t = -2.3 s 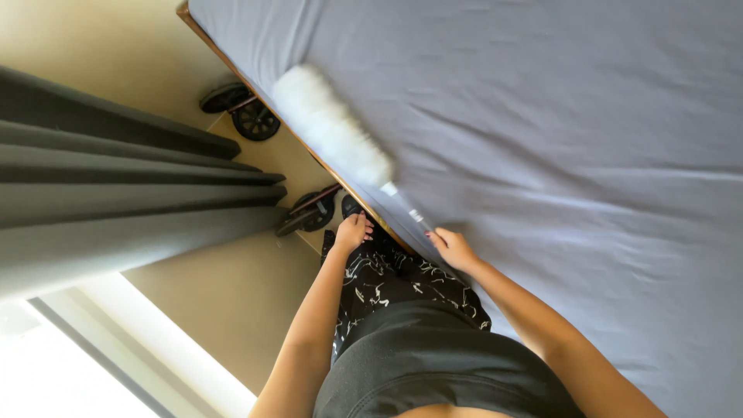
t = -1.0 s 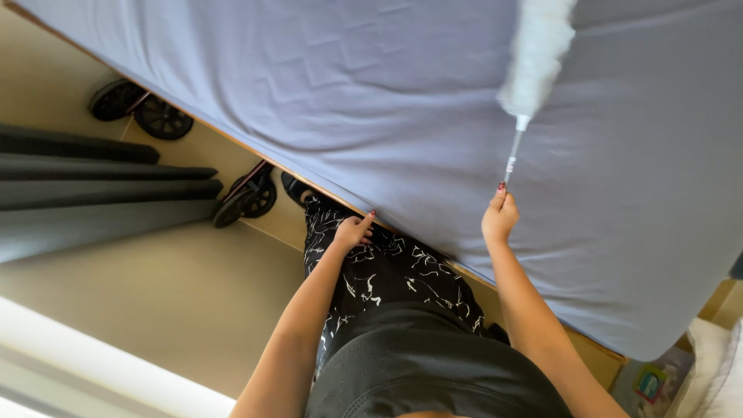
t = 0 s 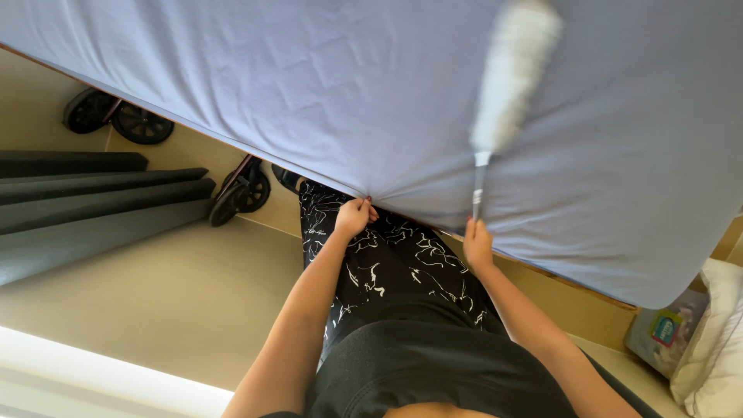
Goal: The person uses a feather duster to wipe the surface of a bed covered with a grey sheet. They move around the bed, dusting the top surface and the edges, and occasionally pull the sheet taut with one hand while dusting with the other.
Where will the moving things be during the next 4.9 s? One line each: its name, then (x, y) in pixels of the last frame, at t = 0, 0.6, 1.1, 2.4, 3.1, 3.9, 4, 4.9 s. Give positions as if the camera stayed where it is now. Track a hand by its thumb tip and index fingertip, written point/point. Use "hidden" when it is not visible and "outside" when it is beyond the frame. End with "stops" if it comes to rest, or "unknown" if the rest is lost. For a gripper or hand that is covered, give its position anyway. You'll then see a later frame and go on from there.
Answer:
white feather duster: (503, 102) (547, 91) (201, 135) outside (477, 222) (498, 228) (508, 268) (453, 107)
left hand: (369, 198)/(372, 213) (344, 203)/(349, 207) (315, 179)/(320, 180) (75, 157)/(103, 161) (400, 245)/(392, 245) (410, 257)/(404, 252) (427, 269)/(418, 264) (439, 199)/(446, 198)
right hand: (470, 218)/(471, 228) (491, 204)/(484, 215) (322, 211)/(330, 212) (313, 182)/(316, 184) (442, 231)/(439, 233) (449, 259)/(448, 260) (440, 261)/(440, 260) (438, 217)/(417, 216)

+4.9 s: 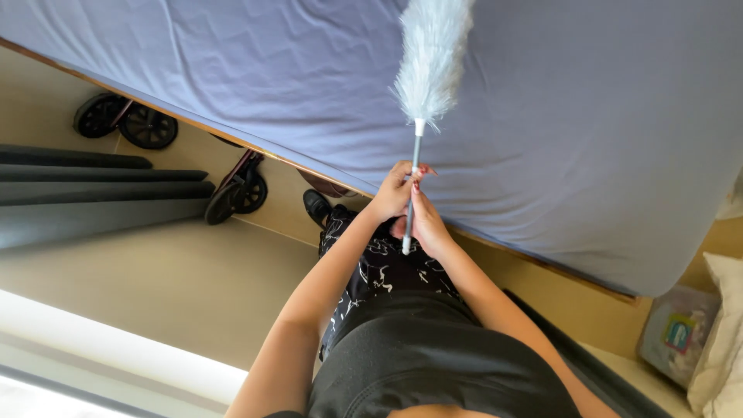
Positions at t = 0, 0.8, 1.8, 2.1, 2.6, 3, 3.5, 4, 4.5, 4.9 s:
white feather duster: (427, 79) (596, 78) (637, 78) (472, 35) (378, 40) (288, 136) (373, 15) (258, 105) (402, 101) (202, 137)
left hand: (418, 171)/(426, 172) (346, 193)/(354, 200) (349, 173)/(347, 187) (347, 177)/(349, 188) (344, 177)/(343, 190) (343, 177)/(345, 185) (326, 189)/(339, 188) (349, 163)/(345, 160) (339, 156)/(340, 143) (257, 197)/(268, 197)
right hand: (417, 188)/(399, 192) (538, 170)/(536, 170) (575, 157)/(567, 156) (471, 143)/(466, 140) (443, 151)/(437, 145) (392, 203)/(386, 199) (411, 145)/(406, 141) (367, 191)/(365, 184) (383, 208)/(389, 188) (410, 206)/(412, 196)

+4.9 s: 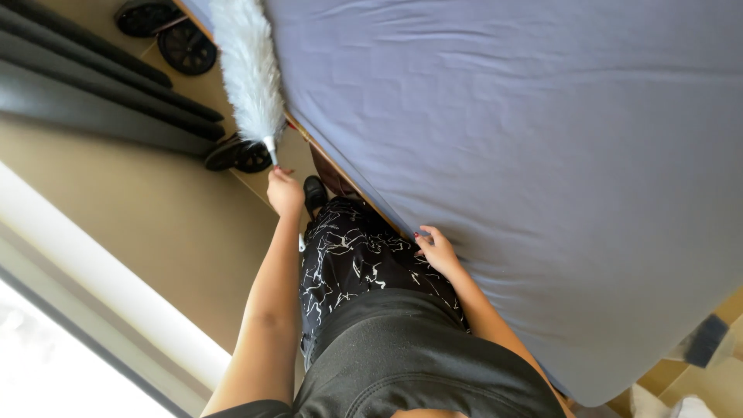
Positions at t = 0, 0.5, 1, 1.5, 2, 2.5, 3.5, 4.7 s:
white feather duster: (255, 91) (381, 154) (298, 197) (117, 335) (47, 364) outside outside (110, 351)
left hand: (281, 168)/(289, 172) (322, 198)/(328, 209) (280, 261)/(298, 268) (181, 376)/(197, 380) (146, 396)/(168, 395) (238, 363)/(252, 354) (202, 352)/(216, 350) (191, 343)/(206, 343)
right hand: (417, 236)/(421, 227) (390, 229)/(386, 224) (333, 304)/(329, 295) outside/(185, 409) outside outside outside (180, 412)/(174, 403)

